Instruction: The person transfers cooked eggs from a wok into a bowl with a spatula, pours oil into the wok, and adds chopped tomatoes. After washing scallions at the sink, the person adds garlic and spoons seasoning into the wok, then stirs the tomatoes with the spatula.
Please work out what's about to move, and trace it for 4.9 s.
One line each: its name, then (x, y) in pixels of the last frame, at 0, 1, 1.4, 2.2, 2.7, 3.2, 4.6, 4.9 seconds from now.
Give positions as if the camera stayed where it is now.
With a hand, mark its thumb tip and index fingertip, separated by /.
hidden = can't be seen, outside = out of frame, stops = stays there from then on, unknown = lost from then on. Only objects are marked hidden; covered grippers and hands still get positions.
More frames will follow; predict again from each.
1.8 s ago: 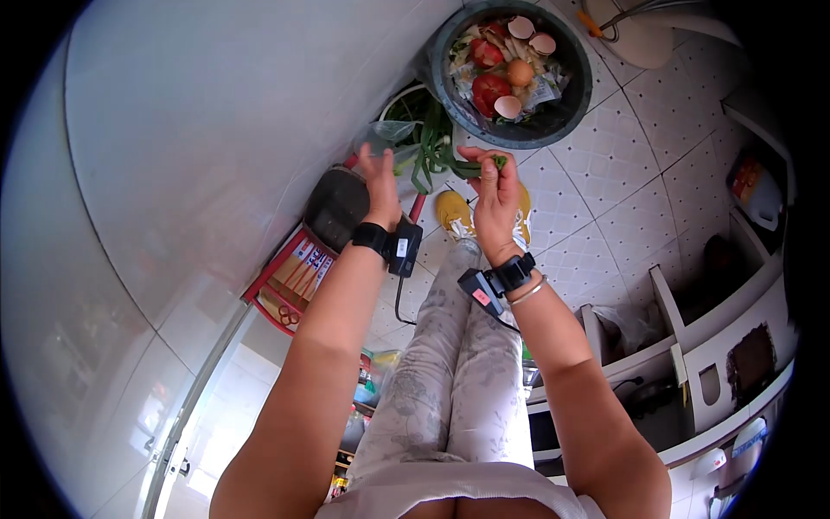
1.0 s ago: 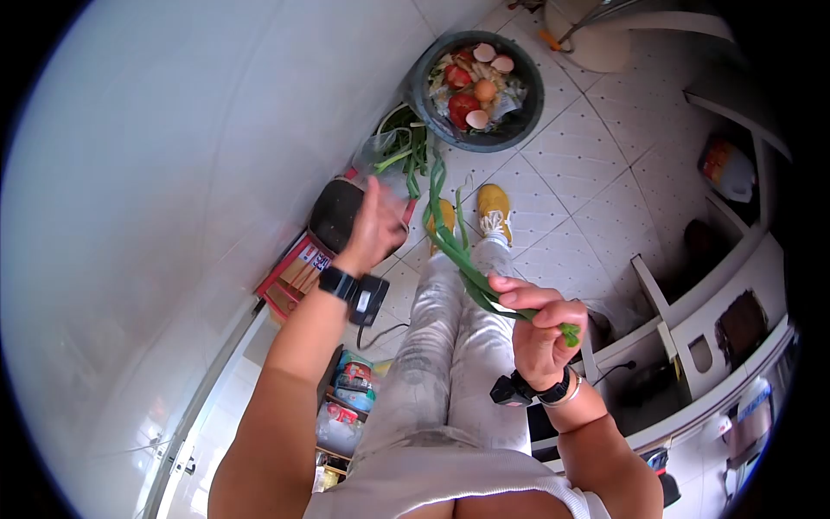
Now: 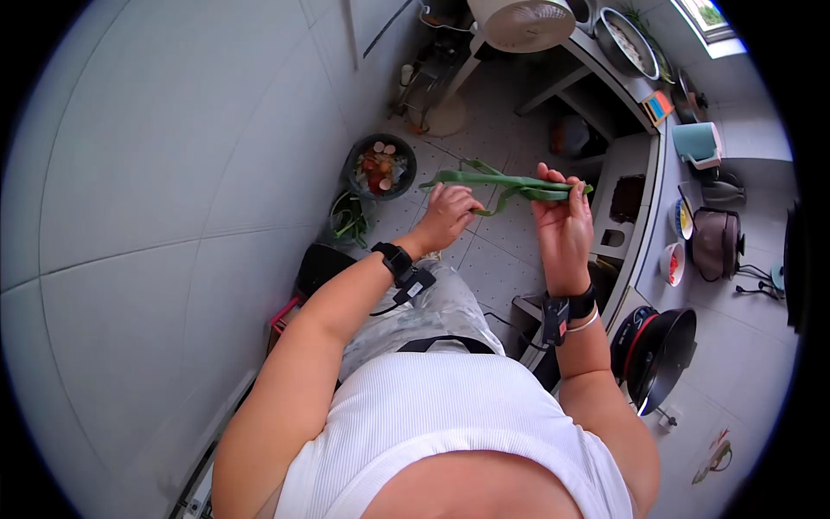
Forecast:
bunch of green scallions: (516, 184) (556, 235) (561, 237) (534, 230) (529, 234) (577, 282) (660, 153) (658, 67)
left hand: (471, 217)/(478, 206) (387, 159)/(387, 161) (497, 164)/(531, 190) (461, 160)/(467, 162) (417, 178)/(422, 178) (374, 152)/(377, 159) (655, 142)/(649, 140) (664, 77)/(662, 80)
right hand: (583, 186)/(572, 182) (623, 232)/(614, 229) (632, 235)/(626, 233) (644, 299)/(639, 299) (641, 282)/(635, 282) (644, 285)/(635, 285) (678, 134)/(674, 134) (672, 52)/(668, 49)

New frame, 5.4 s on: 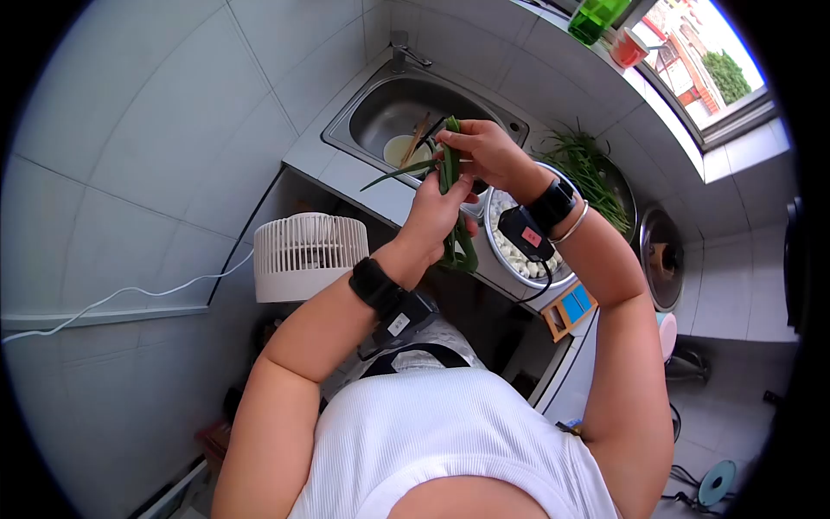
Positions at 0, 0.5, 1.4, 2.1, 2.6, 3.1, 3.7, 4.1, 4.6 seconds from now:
bunch of green scallions: (451, 188) (395, 114) (426, 119) (425, 99) (421, 103) (425, 106) (426, 95) (430, 81) (437, 80)
left hand: (468, 176)/(469, 180) (398, 103)/(399, 105) (428, 86)/(434, 98) (425, 88)/(426, 100) (419, 85)/(422, 88) (424, 85)/(427, 92) (422, 89)/(420, 98) stops
right hand: (443, 130)/(441, 140) (404, 32)/(401, 44) (420, 89)/(418, 90) (418, 84)/(417, 90) (424, 89)/(425, 91) (418, 78)/(417, 79) (425, 76)/(419, 75) (435, 66)/(433, 65) (455, 58)/(454, 56)

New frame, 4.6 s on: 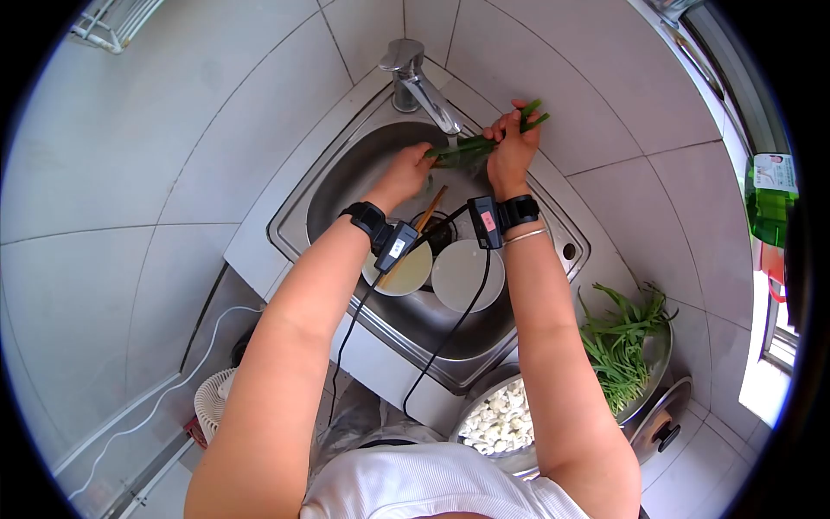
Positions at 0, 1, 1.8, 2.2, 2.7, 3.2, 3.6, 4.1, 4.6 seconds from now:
bunch of green scallions: (472, 145) (437, 194) (448, 161) (422, 177) (461, 157) (437, 169) (448, 171) (460, 168) (475, 176)
left hand: (437, 158)/(435, 155) (442, 148)/(431, 131) (430, 170)/(429, 184) (405, 174)/(407, 182) (454, 161)/(455, 162) (432, 168)/(439, 169) (438, 161)/(442, 176) (436, 155)/(437, 149) (391, 128)/(388, 120)
right hand: (516, 110)/(515, 104) (437, 139)/(433, 150) (474, 115)/(468, 122) (441, 126)/(430, 131) (480, 115)/(466, 106) (450, 126)/(442, 130) (467, 125)/(456, 139) (496, 117)/(486, 115) (521, 114)/(505, 112)

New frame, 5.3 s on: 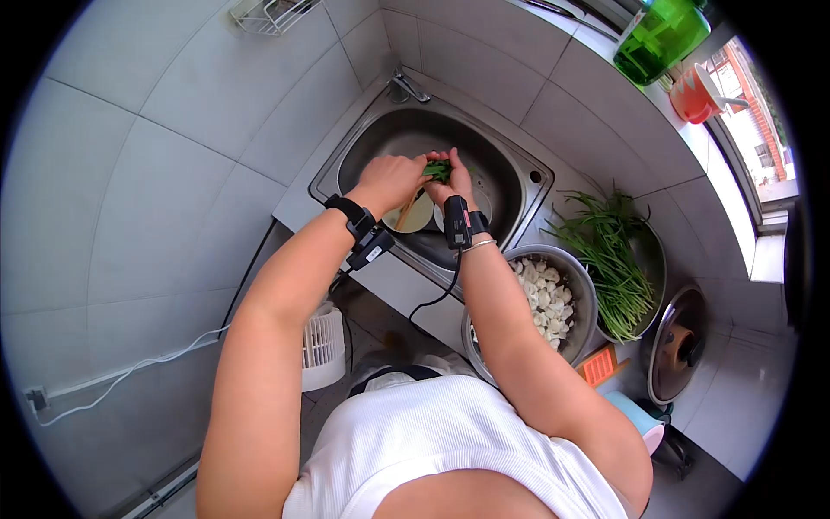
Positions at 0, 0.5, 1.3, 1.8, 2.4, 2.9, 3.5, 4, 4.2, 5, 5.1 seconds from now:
bunch of green scallions: (437, 171) (452, 175) (443, 188) (445, 182) (427, 181) (239, 427) outside outside outside outside outside
left hand: (429, 177)/(419, 164) (453, 194)/(433, 193) (441, 202)/(426, 199) (452, 183)/(437, 193) (385, 163)/(409, 190) (247, 455)/(230, 421) outside outside outside outside outside
right hand: (456, 149)/(445, 152) (467, 162)/(448, 170) (456, 163)/(451, 160) (454, 165)/(445, 168) (459, 146)/(456, 141) (213, 443)/(208, 435) outside outside outside outside outside

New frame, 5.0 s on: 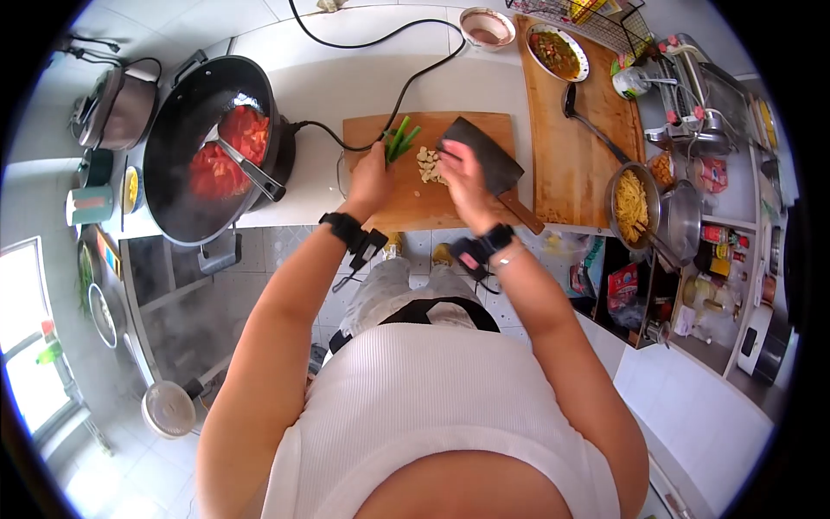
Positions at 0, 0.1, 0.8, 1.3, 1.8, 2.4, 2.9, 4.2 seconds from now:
bunch of green scallions: (392, 147) (387, 143) (381, 172) stops
cleaver with wooden handle: (490, 161) (490, 161) (502, 197) (471, 197) (489, 173) (282, 136) (471, 147) (493, 157)
portion of chopped garlic: (429, 162) (429, 162) (429, 162) (440, 162) (455, 136) (311, 147) (221, 168) (221, 168)
left hand: (392, 166)/(383, 152) (391, 166)/(382, 145) (422, 189)/(421, 157) (436, 180)/(446, 160) (427, 172)/(429, 152) (203, 157)/(207, 139) (178, 178)/(179, 154) (390, 242)/(384, 230)
right hand: (444, 161)/(445, 145) (486, 187)/(492, 165) (523, 226)/(524, 239) (486, 227)/(490, 239) (519, 207)/(523, 221) (298, 156)/(320, 162) (510, 213)/(502, 185) (620, 72)/(651, 86)

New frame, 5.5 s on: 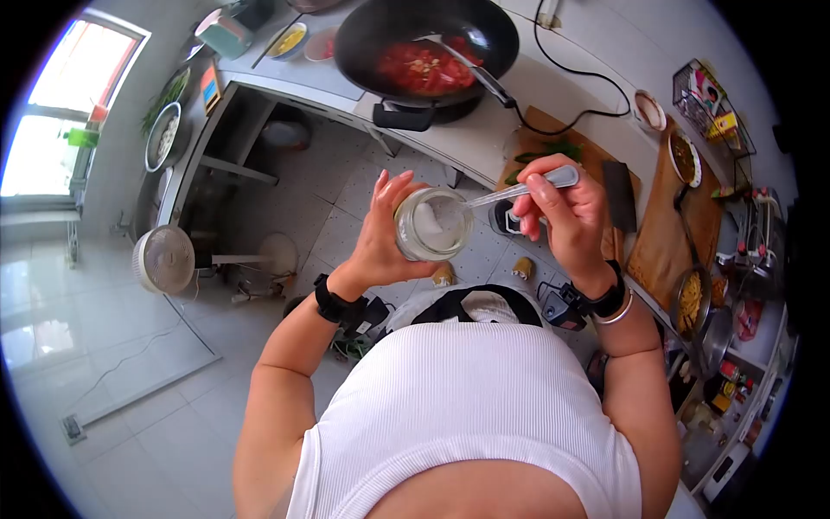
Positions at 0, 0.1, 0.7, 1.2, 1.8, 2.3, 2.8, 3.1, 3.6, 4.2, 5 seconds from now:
glass seasoning jar: (433, 224) (408, 220) (375, 120) (356, 133) (401, 110) (583, 157) (642, 138) (638, 134) (621, 117) stops
metal spoon: (508, 193) (476, 185) (460, 16) (448, 11) (464, 49) (638, 128) (667, 136) (665, 139) (648, 116) stops
metal spatula: (472, 67) (472, 67) (472, 67) (472, 67) (472, 67) (472, 67) (472, 67) (472, 67) (450, 46) (432, 57) (417, 57)
left hand: (439, 260)/(409, 174) (424, 257)/(387, 170) (407, 172)/(348, 102) (395, 179)/(332, 124) (429, 154)/(364, 81) (569, 205)/(563, 120) (433, 197)/(426, 178) (379, 195)/(371, 186) (328, 109)/(333, 109) (329, 60)/(328, 60) (324, 64)/(327, 62)
right hand: (536, 179)/(526, 180) (525, 165)/(513, 168) outside/(499, 4) outside/(471, 3) (513, 16)/(504, 21) (571, 188)/(594, 136) (626, 134)/(652, 134) (623, 141)/(637, 142) (484, 78)/(475, 57) (444, 84)/(443, 63) (430, 72)/(430, 54)

